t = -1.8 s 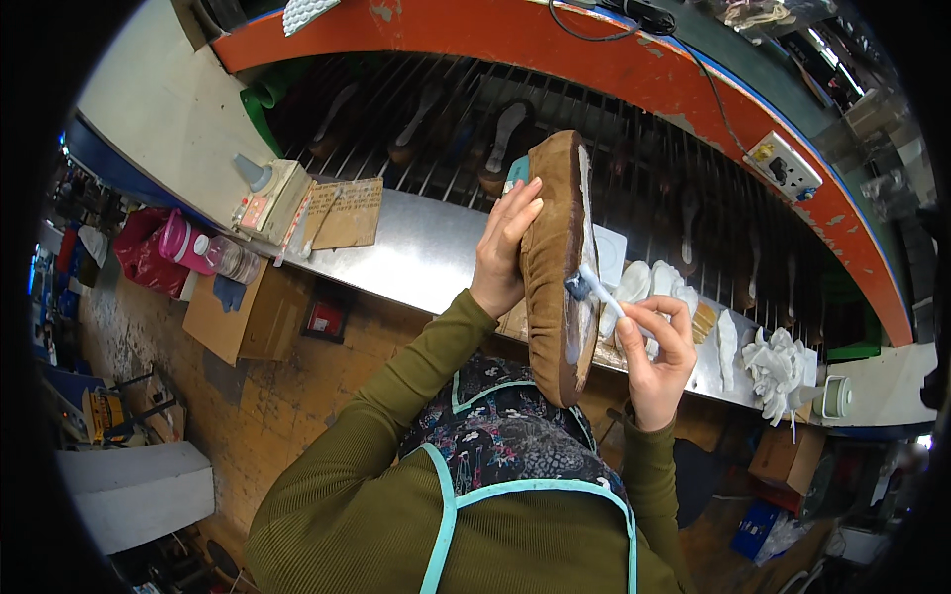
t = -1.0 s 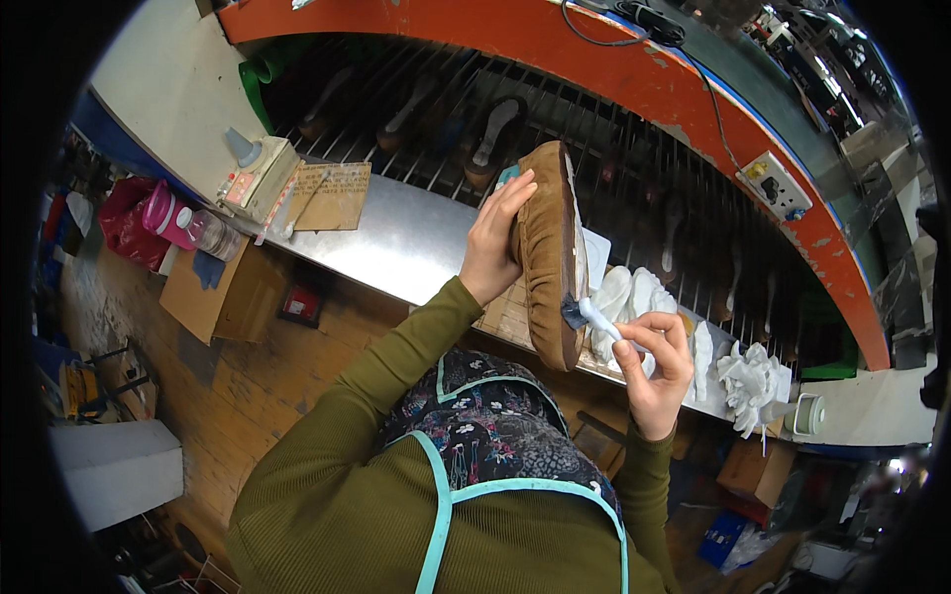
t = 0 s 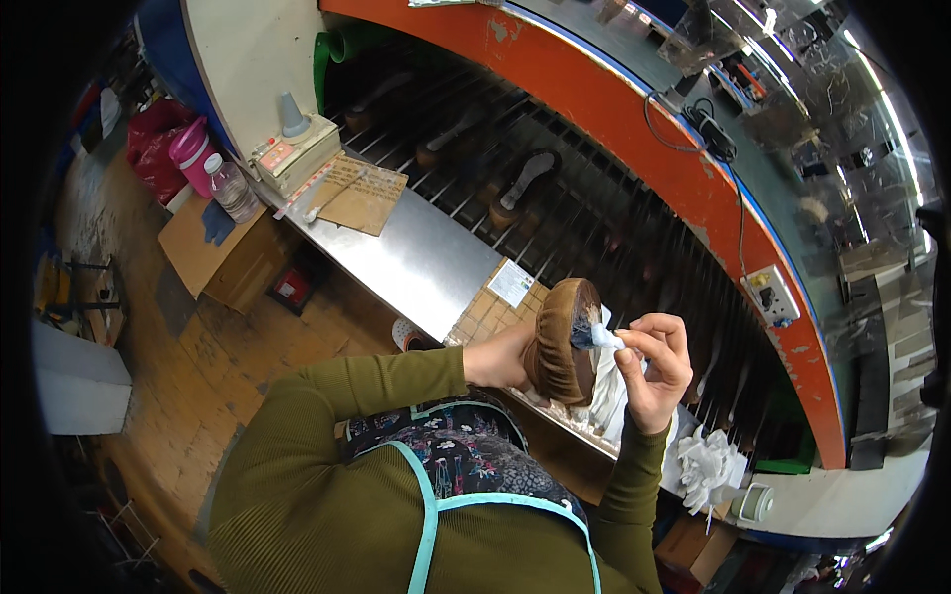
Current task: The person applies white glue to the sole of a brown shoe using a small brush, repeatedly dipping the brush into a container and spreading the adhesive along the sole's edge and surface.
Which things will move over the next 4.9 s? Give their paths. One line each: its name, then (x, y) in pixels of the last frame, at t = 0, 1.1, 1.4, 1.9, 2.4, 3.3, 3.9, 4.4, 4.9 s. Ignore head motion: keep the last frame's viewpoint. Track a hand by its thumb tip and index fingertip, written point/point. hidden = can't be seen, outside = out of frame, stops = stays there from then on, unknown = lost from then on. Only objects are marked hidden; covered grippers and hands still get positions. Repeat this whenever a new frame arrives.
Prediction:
brown suede shoe on a teal last: (565, 342) (435, 266) (423, 266) (460, 272) (563, 304) (578, 314) (576, 320) stops
small white-handled glue brush: (606, 339) (559, 378) (558, 375) (556, 385) (612, 324) (668, 261) (644, 297) (626, 324) (637, 309)
left hand: (542, 399)/(575, 338) (409, 240)/(467, 234) (440, 248)/(482, 252) (436, 230)/(492, 257) (547, 286)/(563, 261) (565, 336)/(570, 275) (580, 314)/(583, 276) (579, 301)/(582, 273) (565, 288)/(577, 269)
right hand: (612, 348)/(620, 333) (565, 391)/(567, 387) (564, 387)/(564, 379) (562, 393)/(557, 396) (618, 347)/(630, 336) (668, 285)/(680, 275) (649, 316)/(661, 303) (636, 341)/(647, 328) (638, 336)/(646, 327)

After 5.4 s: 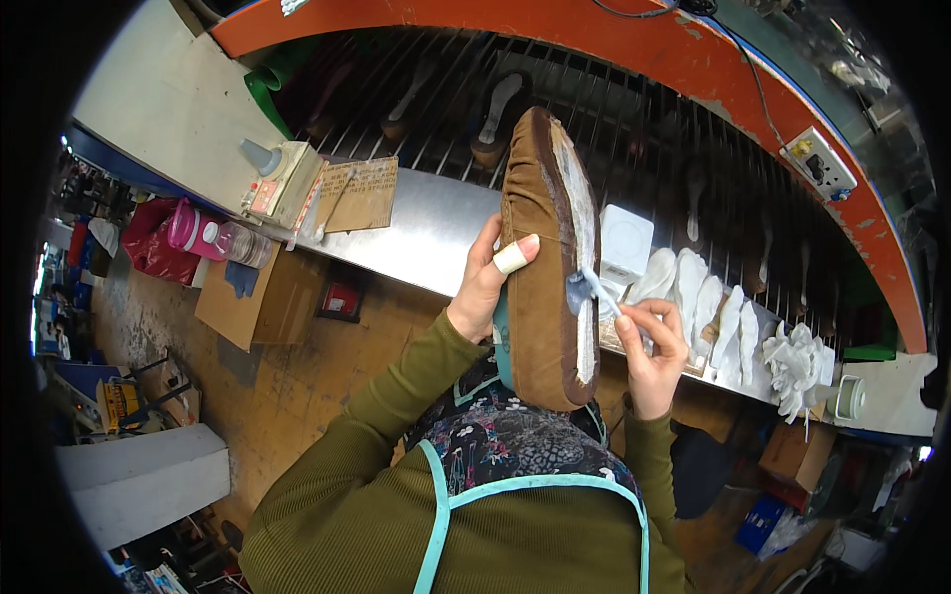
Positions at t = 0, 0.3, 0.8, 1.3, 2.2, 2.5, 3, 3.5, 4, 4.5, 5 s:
brown suede shoe on a teal last: (550, 260) (548, 251) (536, 239) (541, 239) (582, 304) (581, 328) (589, 374) (567, 349) (543, 238) (524, 245) (508, 251)
small white-handled glue brush: (605, 296) (610, 257) (594, 297) (604, 337) (643, 339) (631, 331) (601, 338) (663, 293) (568, 294) (596, 343) (614, 311)
left hand: (533, 239)/(534, 209) (535, 241)/(529, 204) (525, 220)/(519, 188) (536, 205)/(534, 188) (595, 233)/(617, 255) (622, 340)/(640, 310) (589, 384)/(624, 399) (562, 289)/(613, 318) (501, 207)/(546, 205) (474, 210)/(528, 215) (455, 217)/(505, 215)
right hand: (619, 318)/(623, 307) (628, 282)/(635, 267) (613, 313)/(615, 298) (621, 350)/(625, 336) (657, 346)/(662, 328) (644, 333)/(645, 313) (617, 332)/(608, 313) (682, 304)/(680, 287) (590, 311)/(593, 294) (601, 359)/(608, 351) (623, 320)/(625, 318)

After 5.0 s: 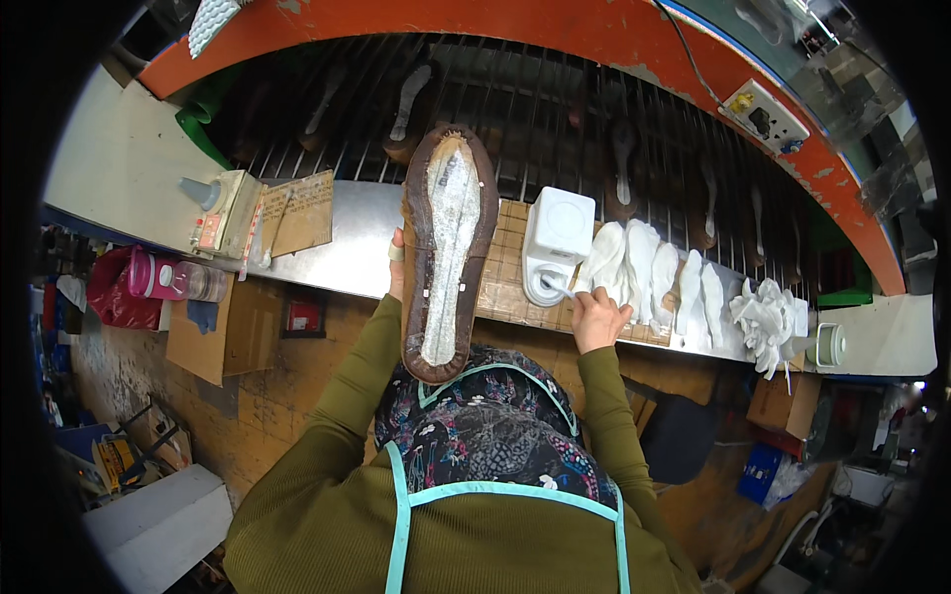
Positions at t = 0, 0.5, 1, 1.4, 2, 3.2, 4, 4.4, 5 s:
brown suede shoe on a teal last: (446, 249) (467, 256) (440, 256) (448, 242) (441, 233) (558, 138) hidden hidden hidden
small white-handled glue brush: (566, 293) (533, 192) (502, 158) (492, 165) (577, 311) (569, 323) stops
white plastic glue container: (557, 242) (557, 242) (557, 242) (557, 242) (557, 242) (557, 242) (557, 242) (553, 240) (543, 261)
left hand: (388, 225)/(440, 213) (411, 236)/(471, 226) (387, 238)/(448, 225) (394, 221)/(453, 216) (392, 212)/(442, 204) (357, 232)/(382, 218) (359, 252)/(367, 240) (340, 246)/(332, 236) (286, 245)/(279, 240)
right hand: (577, 300)/(579, 298) (557, 213)/(560, 204) (534, 175)/(538, 163) (523, 176)/(527, 170) (589, 320)/(591, 316) (591, 144)/(580, 143) (562, 205)/(588, 169) (536, 249)/(571, 198) (529, 282)/(558, 228)

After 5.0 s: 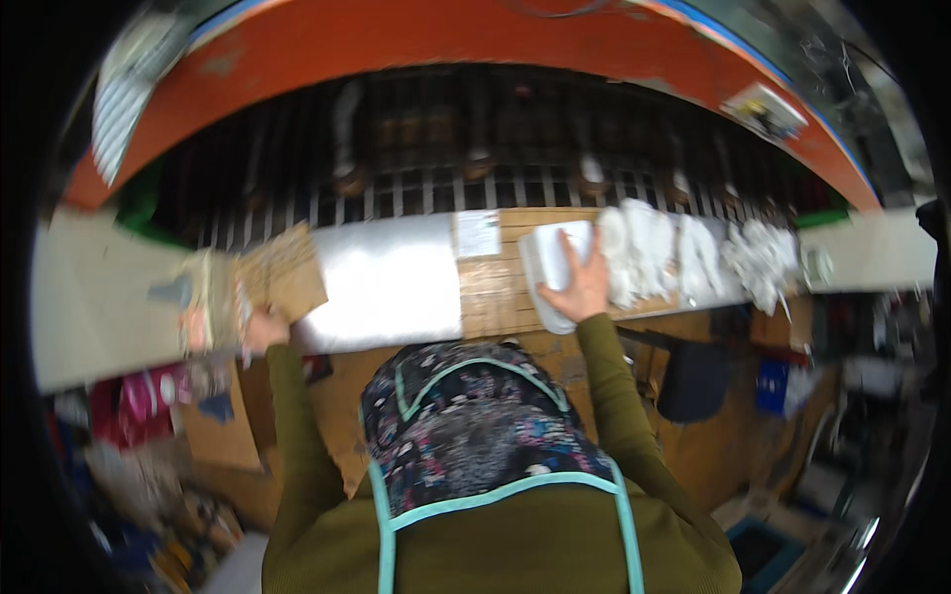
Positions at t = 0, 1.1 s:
left hand: (277, 307)/(267, 303) (491, 276)/(485, 267)
right hand: (543, 287)/(563, 231) (673, 263)/(674, 260)

